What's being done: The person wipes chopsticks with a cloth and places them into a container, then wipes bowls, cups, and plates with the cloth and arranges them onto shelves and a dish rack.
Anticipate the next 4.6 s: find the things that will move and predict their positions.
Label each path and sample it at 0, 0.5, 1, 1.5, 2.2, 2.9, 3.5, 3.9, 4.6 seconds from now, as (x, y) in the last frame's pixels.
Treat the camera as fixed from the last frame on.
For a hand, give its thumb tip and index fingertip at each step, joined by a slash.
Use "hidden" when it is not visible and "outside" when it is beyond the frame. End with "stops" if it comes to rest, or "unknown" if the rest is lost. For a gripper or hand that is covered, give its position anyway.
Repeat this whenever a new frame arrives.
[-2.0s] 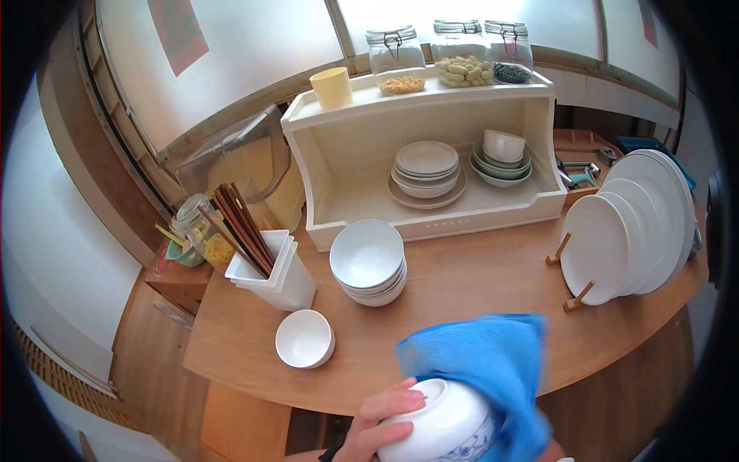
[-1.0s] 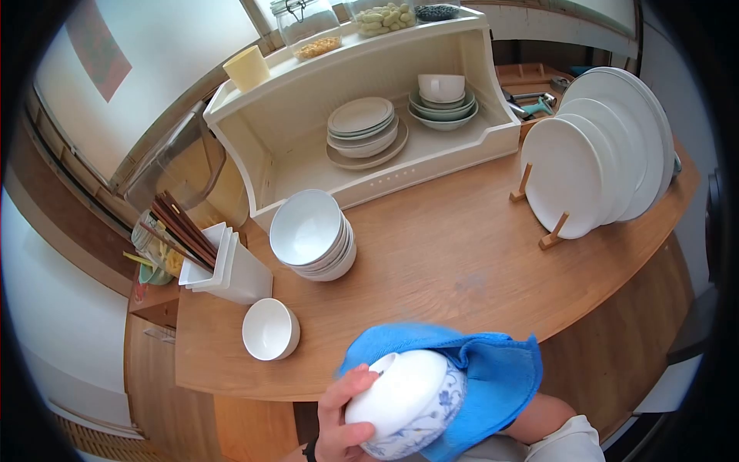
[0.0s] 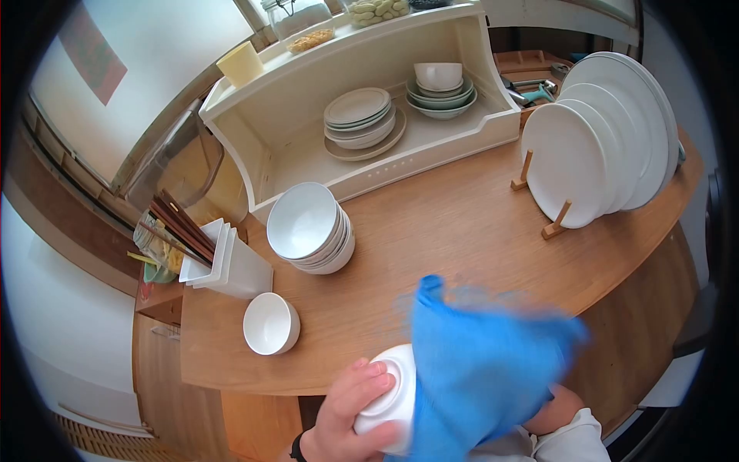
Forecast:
blue cleaning cloth: (479, 370) (457, 400) (463, 391) (425, 368) (421, 382) (495, 373) (468, 346) (488, 368) (509, 364)
white bowl with blue floral band: (393, 400) (384, 404) (373, 414) (362, 381) (381, 376) (353, 353) (398, 392) (404, 393) (438, 320)
left hand: (408, 432)/(385, 422) (410, 442)/(374, 431) (395, 450)/(345, 429) (316, 404)/(333, 343) (410, 428)/(352, 351) (316, 396)/(327, 312) (404, 427)/(393, 389) (395, 413)/(365, 398) (399, 312)/(398, 285)
right hand: (416, 387)/(396, 340) (455, 405)/(461, 349) (443, 392)/(440, 337) (384, 373)/(369, 317) (381, 405)/(368, 368) (285, 457)/(259, 416) (405, 363)/(400, 283) (429, 365)/(428, 300) (491, 367)/(482, 324)

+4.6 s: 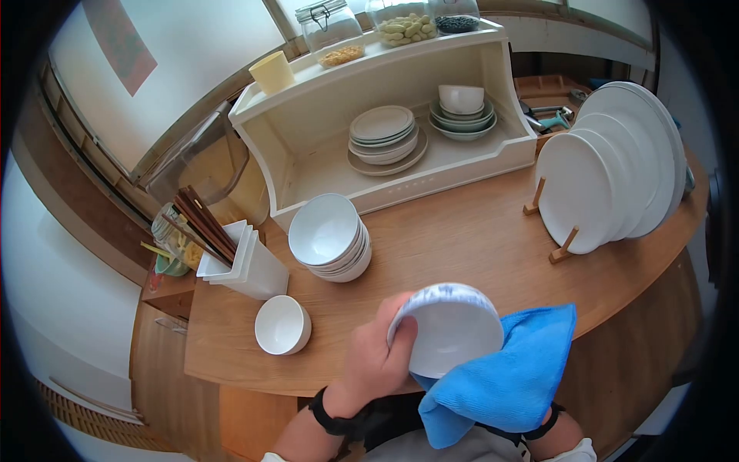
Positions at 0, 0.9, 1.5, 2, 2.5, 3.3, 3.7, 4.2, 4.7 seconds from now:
blue cleaning cloth: (508, 379) (534, 353) (528, 358) (530, 358) (530, 357) (460, 372) (477, 370) (496, 377) (497, 364)
white bowl with blue floral band: (446, 331) (427, 225) (424, 229) stops
bowl with red and yellow motifs: (324, 230) (324, 230) (324, 230) (321, 232) (322, 228) (432, 412) (437, 405) (431, 405) (424, 417)
left hand: (410, 322)/(411, 296) (416, 227)/(416, 248) (355, 275)/(327, 247) (304, 231)/(291, 230) (287, 223)/(285, 221) outside/(417, 448) (417, 444)/(414, 418) (419, 428)/(397, 413) (424, 437)/(387, 428)
right hand: (491, 380)/(486, 340) (534, 350)/(526, 316) (510, 355)/(507, 320) (516, 353)/(518, 317) (507, 357)/(510, 328) (401, 345)/(388, 288) (400, 334)/(388, 278) (419, 357)/(411, 297) (434, 404)/(422, 351)

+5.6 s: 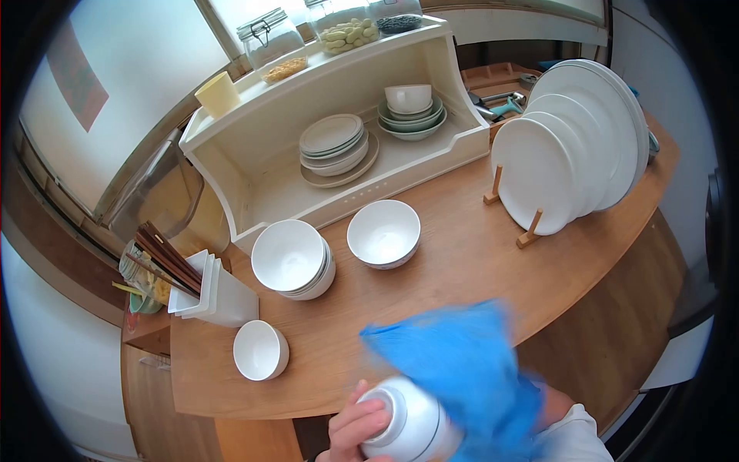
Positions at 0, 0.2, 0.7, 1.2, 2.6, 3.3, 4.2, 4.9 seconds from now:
blue cleaning cloth: (471, 372) (470, 370) (467, 360) (454, 364) (458, 374) (420, 390) (461, 381) (465, 394)
bowl with red and yellow motifs: (410, 422) (410, 416) (413, 420) (414, 421) (357, 392) (362, 395) (352, 392) (386, 424)
left hand: (418, 458)/(401, 460) (418, 447)/(397, 444) (427, 449)/(376, 440) (417, 441)/(375, 436) (309, 421)/(328, 353) (405, 442)/(344, 366) (378, 461)/(319, 380) (372, 457)/(346, 444)
right hand: (431, 380)/(381, 368) (403, 392)/(389, 348) (429, 379)/(403, 363) (395, 421)/(390, 357) (454, 410)/(426, 387) (383, 419)/(360, 389) (407, 390)/(396, 358) (417, 422)/(396, 391)

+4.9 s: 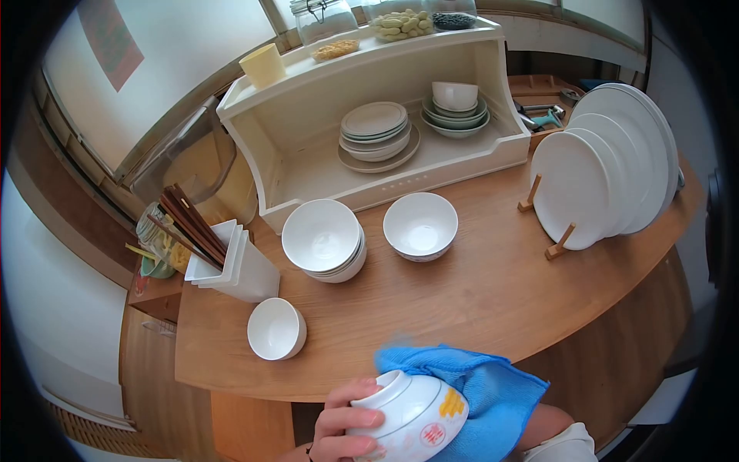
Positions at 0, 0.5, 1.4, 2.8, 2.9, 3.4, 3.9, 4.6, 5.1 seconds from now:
blue cleaning cloth: (487, 395) (493, 403) (491, 382) (532, 351) (536, 351) (536, 356) (530, 358) (488, 319) (482, 316)
bowl with red and yellow motifs: (411, 418) (418, 427) (429, 429) (426, 216) (423, 218) (428, 231) (433, 233) (422, 212) (422, 212)
left hand: (391, 451)/(370, 437) (412, 461)/(377, 460) (434, 456)/(395, 454) (400, 212)/(402, 215) (398, 214)/(401, 218) (397, 217)/(396, 235) (408, 221)/(406, 239) (299, 235)/(275, 216) (282, 233)/(279, 232)
right hand: (438, 419)/(419, 386) (401, 440)/(397, 374) (429, 416)/(422, 368) (516, 327)/(509, 314) (513, 332)/(506, 318) (511, 343)/(515, 331) (505, 352)/(511, 337) (466, 328)/(457, 292) (457, 331)/(438, 291)

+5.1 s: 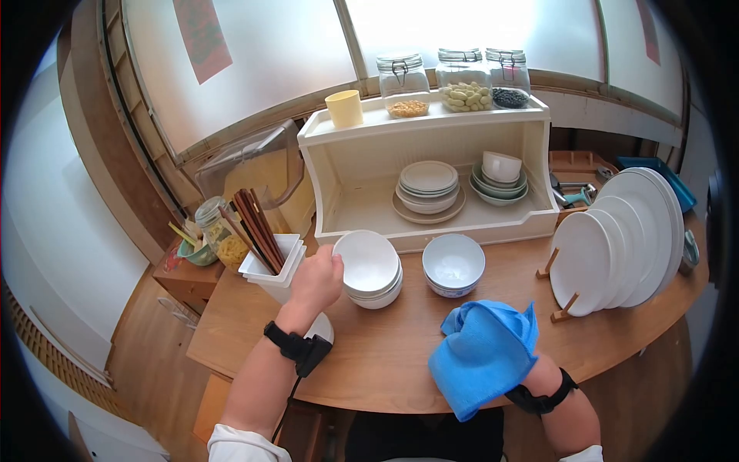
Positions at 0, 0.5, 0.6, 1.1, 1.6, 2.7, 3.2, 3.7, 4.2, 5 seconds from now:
blue cleaning cloth: (485, 353) (485, 359) (480, 359) (462, 372) (445, 365) (454, 362) (456, 367) (458, 368) (468, 373) (483, 397)
white bowl with faint grey sprig pattern: (366, 261) (444, 371) (440, 390) (426, 409) (425, 407) (424, 417) (416, 413) (414, 411) (410, 404) (377, 372)
left hand: (338, 255)/(334, 254) (420, 398)/(433, 361) (428, 416)/(441, 367) (404, 443)/(411, 413) (404, 453)/(397, 427) (404, 449)/(402, 435) (402, 452)/(397, 432) (392, 445)/(386, 422) (403, 438)/(398, 418) (318, 376)/(367, 344)
right hand: (462, 362)/(454, 327) (440, 361)/(426, 326) (424, 366)/(421, 326) (436, 394)/(425, 363) (420, 424)/(398, 374) (419, 420)/(413, 397) (389, 431)/(383, 404) (386, 431)/(374, 388) (397, 402)/(392, 363) (452, 398)/(452, 380)

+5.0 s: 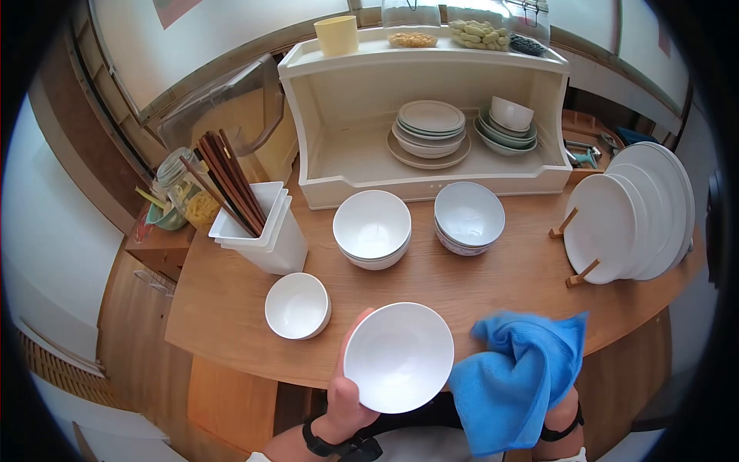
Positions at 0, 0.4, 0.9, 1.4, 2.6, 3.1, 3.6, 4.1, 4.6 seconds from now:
blue cleaning cloth: (517, 377) (464, 394) (567, 349) (512, 360) (533, 391) (551, 363) (562, 362) stops
white bowl with faint grey sprig pattern: (398, 358) (423, 377) (388, 353) (445, 388) (449, 344) (465, 199) (469, 204) stops
left hand: (332, 379)/(378, 320) (445, 438)/(409, 350) (306, 358)/(363, 302) (435, 424)/(421, 403) (421, 339)/(426, 306) (459, 174)/(437, 183) (465, 185)/(444, 191) (466, 189)/(443, 193) (461, 196)/(434, 186)
right hand: (484, 380)/(480, 357) (405, 405)/(408, 386) (527, 302)/(540, 283) (468, 358)/(461, 323) (506, 379)/(503, 349) (540, 345)/(542, 330) (547, 348)/(550, 329) (545, 347)/(547, 329) (530, 343)/(528, 314)

